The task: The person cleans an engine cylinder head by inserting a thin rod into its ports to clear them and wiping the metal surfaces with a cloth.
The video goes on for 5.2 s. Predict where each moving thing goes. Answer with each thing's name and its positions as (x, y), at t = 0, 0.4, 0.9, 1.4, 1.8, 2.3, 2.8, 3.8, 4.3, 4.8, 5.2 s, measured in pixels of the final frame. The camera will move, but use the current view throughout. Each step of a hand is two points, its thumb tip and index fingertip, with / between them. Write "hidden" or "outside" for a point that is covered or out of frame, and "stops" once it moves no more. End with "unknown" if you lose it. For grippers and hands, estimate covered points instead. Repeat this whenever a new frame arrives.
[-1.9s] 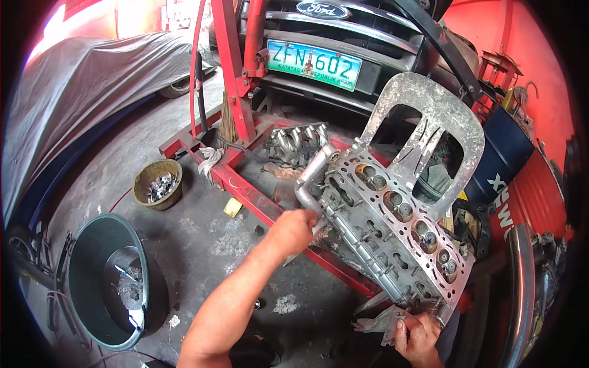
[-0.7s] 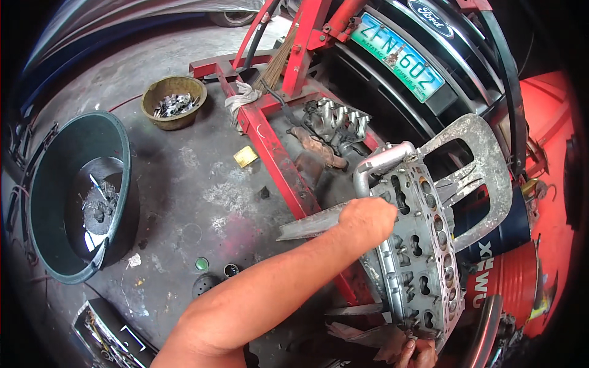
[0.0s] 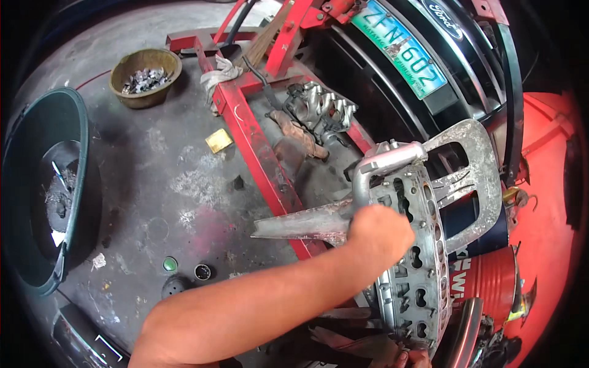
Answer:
thin metal rod: hidden hidden hidden hidden hidden hidden hidden hidden (333, 221) (289, 322) (325, 340)
grey cloth rag: (368, 348) (369, 348) (366, 347) (365, 344) (375, 344) (369, 348) (370, 360) (370, 354) (382, 363) outside outside
left hand: (382, 238)/(381, 235) (375, 234)/(373, 237) (374, 217)/(377, 218) (382, 225)/(381, 228) (395, 238)/(391, 242) (365, 228)/(361, 228) (353, 225)/(354, 221) (339, 225)/(337, 219) (321, 236)/(314, 232) (278, 345)/(288, 344) (313, 367)/(320, 361)
right hand: (402, 352)/(405, 351) (399, 352)/(401, 352) (395, 357)/(398, 351) (396, 354)/(399, 349) (401, 354)/(403, 351) (388, 357)/(396, 358) outside (375, 359)/(381, 360) outside/(381, 367) (340, 364)/(328, 364) (325, 347)/(307, 347)

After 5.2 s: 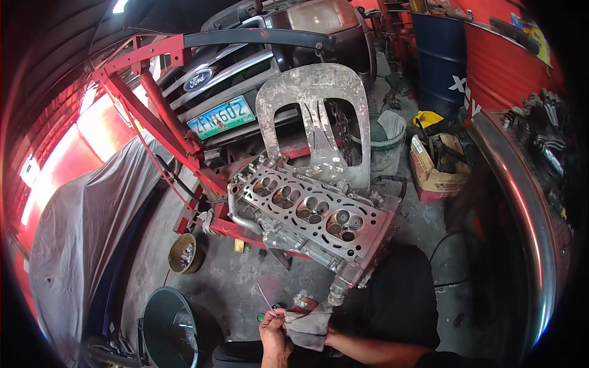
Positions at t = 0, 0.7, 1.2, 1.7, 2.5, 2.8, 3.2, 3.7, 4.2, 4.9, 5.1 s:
thin metal rod: (265, 297) (277, 313) (284, 322) (279, 315) (259, 312) (234, 294) (246, 219) (252, 226) (248, 222) (231, 236) (211, 278)
grey cloth rag: (308, 327) (305, 307) (281, 279) (278, 249) (270, 280) (292, 312) (306, 292) (303, 290) (303, 288) (328, 272) (501, 205)
left hand: (282, 318)/(282, 312) (308, 333)/(293, 313) (287, 341)/(287, 339) (282, 337)/(283, 333) (265, 335)/(267, 330) (234, 321)/(232, 311) (236, 239)/(239, 228) (246, 235)/(249, 232) (238, 233)/(243, 231) (228, 247)/(229, 244) (211, 290)/(213, 289)
right hand: (309, 304)/(290, 309) (297, 293)/(302, 296) (281, 276)/(284, 265) (270, 228)/(269, 213) (273, 272)/(261, 260) (300, 315)/(284, 307) (314, 293)/(313, 286) (311, 293)/(307, 281) (314, 290)/(307, 279) (354, 270)/(351, 260) (512, 217)/(513, 205)

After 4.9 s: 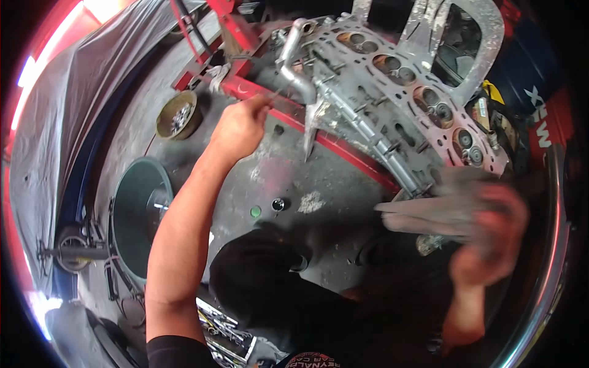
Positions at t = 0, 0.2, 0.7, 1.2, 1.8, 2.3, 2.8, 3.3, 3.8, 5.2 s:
thin metal rod: (275, 95) (218, 152) (231, 251) (224, 171) (250, 165) (264, 139) (282, 107) (330, 81) (326, 83) (329, 89)
grey cloth rag: (442, 210) (554, 241) hidden hidden hidden hidden hidden (511, 274) (484, 214) (476, 215)
left hand: (264, 110)/(266, 106) (215, 170)/(216, 168) (229, 263)/(228, 264) (220, 184)/(219, 185) (247, 181)/(246, 172) (231, 231)/(233, 225) (266, 136)/(271, 120) (304, 112)/(322, 91) (310, 118)/(320, 96) (301, 117)/(315, 96)
right hand: (482, 227)/(485, 212) (555, 258)/(558, 249) (443, 267)/(442, 266) (408, 245)/(408, 245) (425, 261)/(426, 259) (409, 258)/(410, 257) (413, 264)/(415, 263) (505, 260)/(509, 257) (469, 212)/(497, 193) (463, 216)/(488, 195)

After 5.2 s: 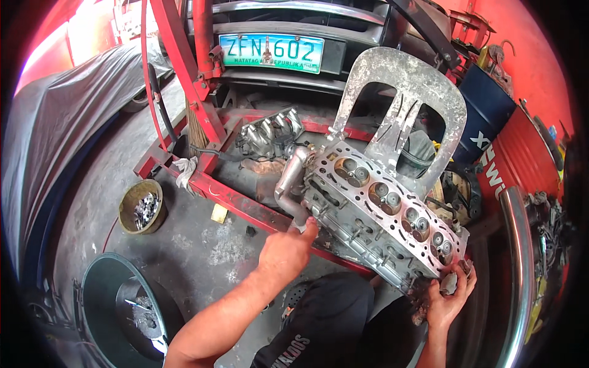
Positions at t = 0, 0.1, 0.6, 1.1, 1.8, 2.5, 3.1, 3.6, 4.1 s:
thin metal rod: (318, 211) (310, 202) (319, 206) (310, 212) (318, 217) (314, 209) (311, 211) hidden hidden
left hand: (295, 240)/(305, 218) (290, 236)/(300, 211) (297, 235)/(307, 218) (298, 231)/(304, 221) (308, 250)/(316, 229) (300, 239)/(305, 220) (298, 237)/(304, 217) (286, 235)/(298, 221) (284, 227)/(292, 213)

